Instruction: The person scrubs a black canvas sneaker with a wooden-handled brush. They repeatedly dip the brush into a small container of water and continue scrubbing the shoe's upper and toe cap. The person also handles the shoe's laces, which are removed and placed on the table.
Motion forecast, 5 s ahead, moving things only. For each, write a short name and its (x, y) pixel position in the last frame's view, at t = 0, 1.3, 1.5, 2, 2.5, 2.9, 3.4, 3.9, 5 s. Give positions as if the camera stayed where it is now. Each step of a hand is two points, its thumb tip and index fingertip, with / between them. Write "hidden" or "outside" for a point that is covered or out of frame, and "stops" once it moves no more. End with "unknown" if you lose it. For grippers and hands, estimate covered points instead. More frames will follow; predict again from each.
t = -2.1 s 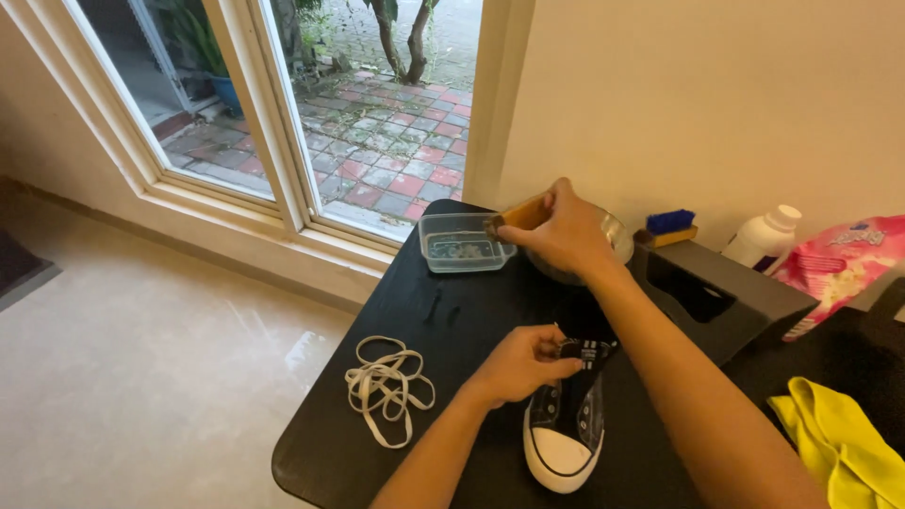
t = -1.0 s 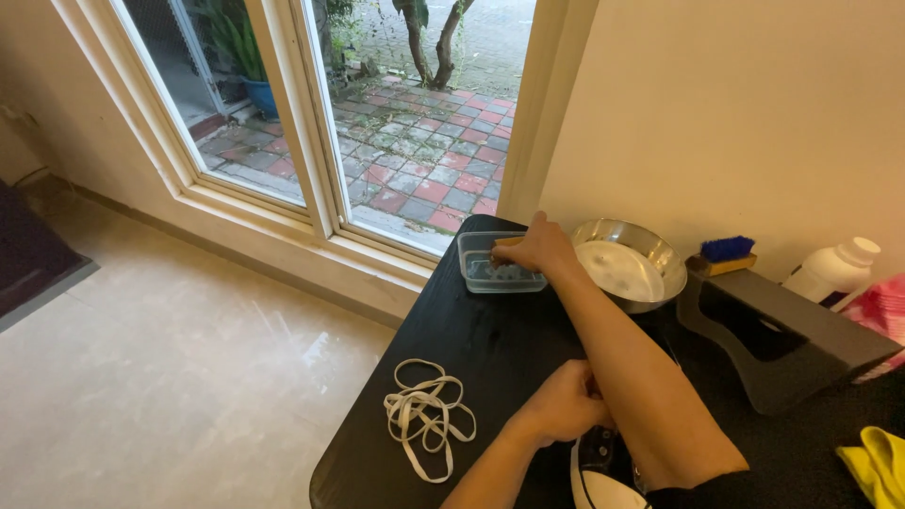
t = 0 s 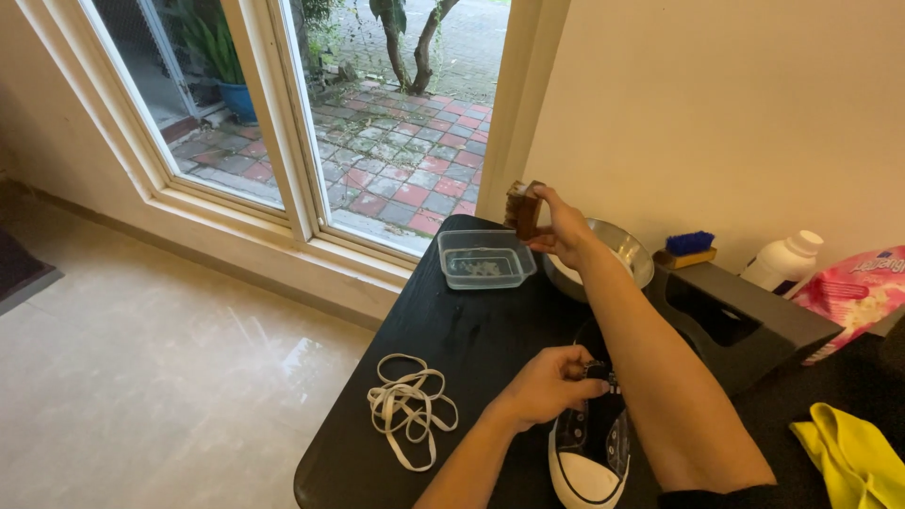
wooden scrub brush with brown bristles: (523, 212) (627, 434) (644, 419) (653, 419) (620, 438) (619, 437) (617, 438) (632, 421) (611, 434)
left hand: (608, 386)/(596, 381) (606, 385)/(596, 379) (607, 380)/(622, 389) (602, 378)/(614, 397) (604, 374)/(618, 391) (602, 373)/(583, 386) (597, 366)/(590, 386) (598, 369)/(589, 389) (590, 363)/(589, 383)
right hand: (535, 188)/(538, 205) (625, 486)/(668, 464) (636, 462)/(680, 456) (652, 467)/(696, 459) (617, 487)/(657, 470) (625, 487)/(660, 468) (629, 485)/(652, 470) (637, 464)/(671, 453) (630, 486)/(644, 456)

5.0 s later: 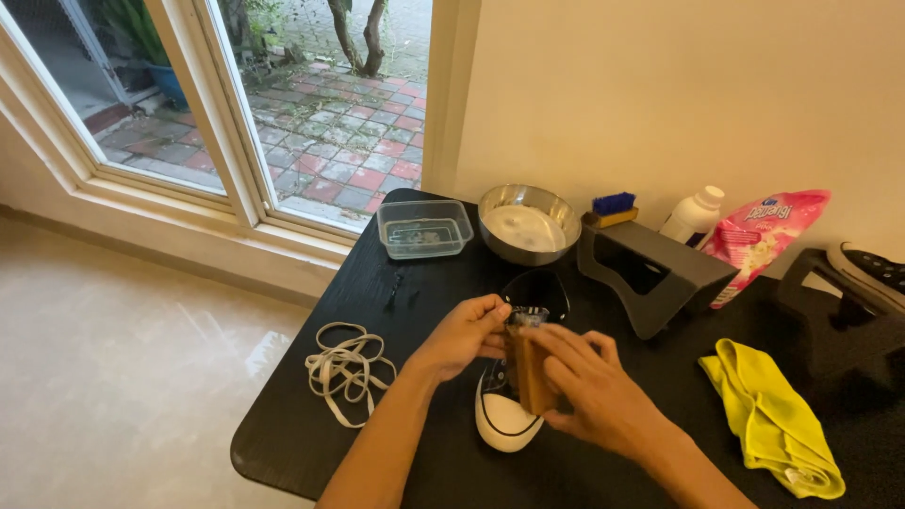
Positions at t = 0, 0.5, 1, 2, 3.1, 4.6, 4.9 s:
wooden scrub brush with brown bristles: (530, 369) (532, 355) (560, 335) (556, 342) (549, 349) (532, 360) (532, 367)
left hand: (511, 308)/(510, 325) (513, 312)/(521, 324) (506, 304)/(504, 323) (505, 302)/(497, 320) (522, 332)/(521, 339) (512, 326)/(515, 334) (512, 325)/(515, 332)
right hand: (548, 414)/(556, 384) (543, 389)/(559, 375) (556, 382)/(594, 366) (558, 386)/(583, 374) (554, 390)/(577, 382) (540, 406)/(556, 379) (547, 407)/(562, 393)

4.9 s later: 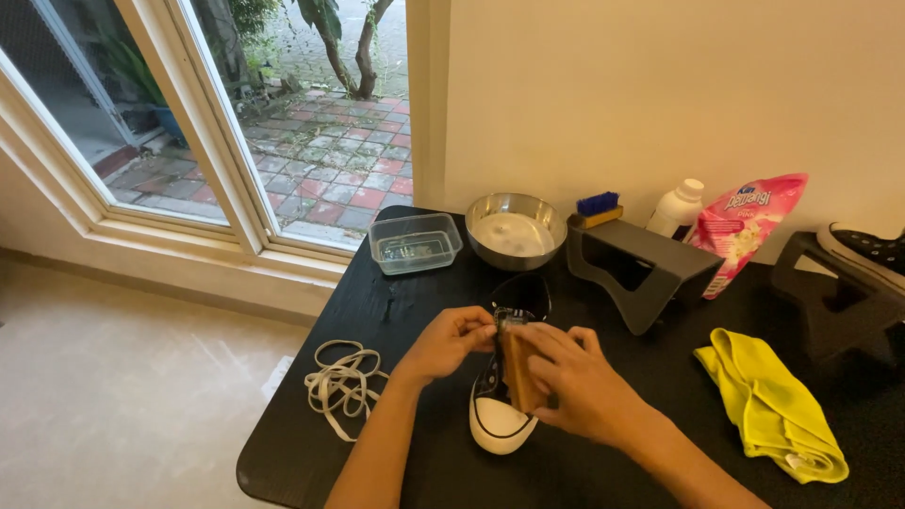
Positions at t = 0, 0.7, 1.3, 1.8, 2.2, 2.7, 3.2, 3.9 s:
wooden scrub brush with brown bristles: (519, 369) (517, 378) (588, 299) (595, 322) (555, 338) (539, 362) (553, 356) (549, 357)
left hand: (497, 330)/(501, 337) (497, 323)/(503, 328) (497, 326)/(500, 327) (509, 319)/(506, 317) (540, 305)/(535, 312) (531, 303)/(526, 319) (518, 297)/(514, 313) (494, 306)/(487, 304)
right hand: (536, 408)/(548, 392) (542, 426)/(554, 395) (574, 341)/(620, 342) (580, 358)/(626, 356) (543, 376)/(589, 358) (543, 414)/(573, 381) (557, 404)/(584, 381) (548, 405)/(585, 386)

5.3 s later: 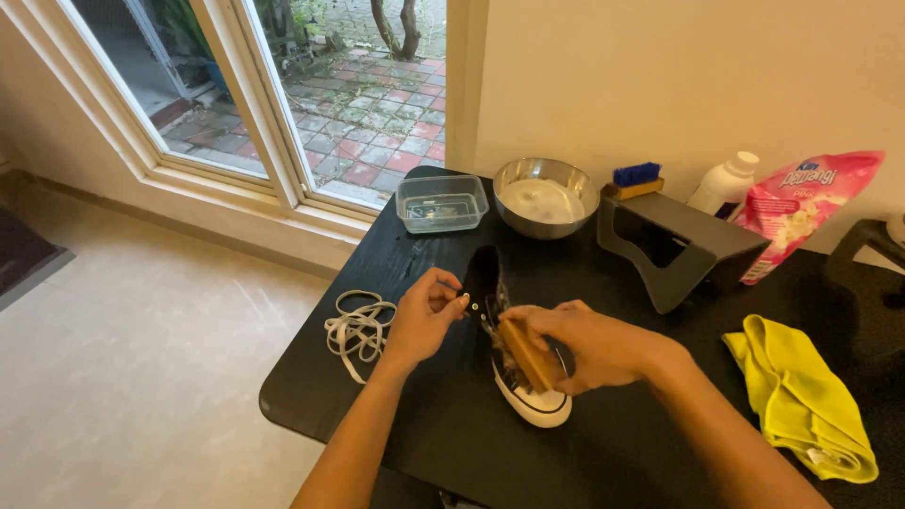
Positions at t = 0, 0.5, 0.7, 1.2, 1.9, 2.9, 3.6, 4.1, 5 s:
wooden scrub brush with brown bristles: (526, 353) (554, 282) (564, 288) (530, 312) (572, 344) (499, 328) (573, 324) (530, 349) (570, 311)
left hand: (463, 299)/(458, 288) (493, 284)/(513, 265) (514, 275)/(511, 272) (526, 266)/(517, 268) (485, 308)/(481, 282) (461, 300)/(452, 302) (503, 343)/(500, 343) (490, 375)/(482, 362) (482, 347)/(482, 351)
right hand: (561, 389)/(550, 348) (560, 332)/(585, 300) (572, 335)/(597, 308) (551, 354)/(542, 319) (597, 382)/(588, 347) (515, 372)/(524, 326) (555, 362)/(598, 346) (521, 386)/(568, 355) (553, 340)/(598, 325)

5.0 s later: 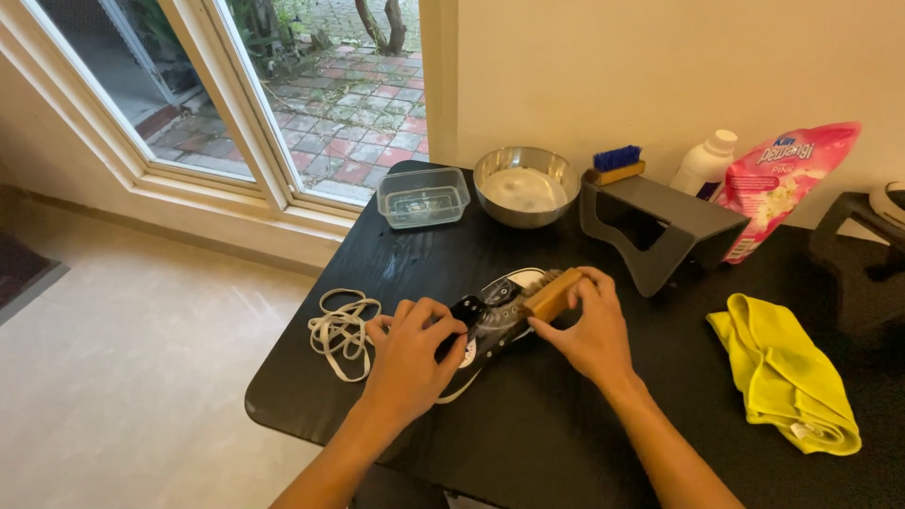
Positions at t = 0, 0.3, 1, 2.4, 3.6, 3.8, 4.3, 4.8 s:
wooden scrub brush with brown bristles: (550, 296) (508, 323) (523, 322) (558, 299) (493, 339) (521, 312) (506, 321) (540, 306)
left hand: (460, 335)/(460, 339) (460, 343)/(460, 339) (408, 394)/(437, 345) (459, 335)/(463, 334) (458, 338)/(462, 339) (460, 339)/(466, 339) stops
right hand: (534, 326)/(578, 309) (497, 354)/(521, 303) (511, 359)/(552, 335) (541, 336)/(572, 321) (491, 386)/(536, 355) (509, 353)/(555, 336) (504, 361)/(556, 344) (526, 340)/(573, 330)

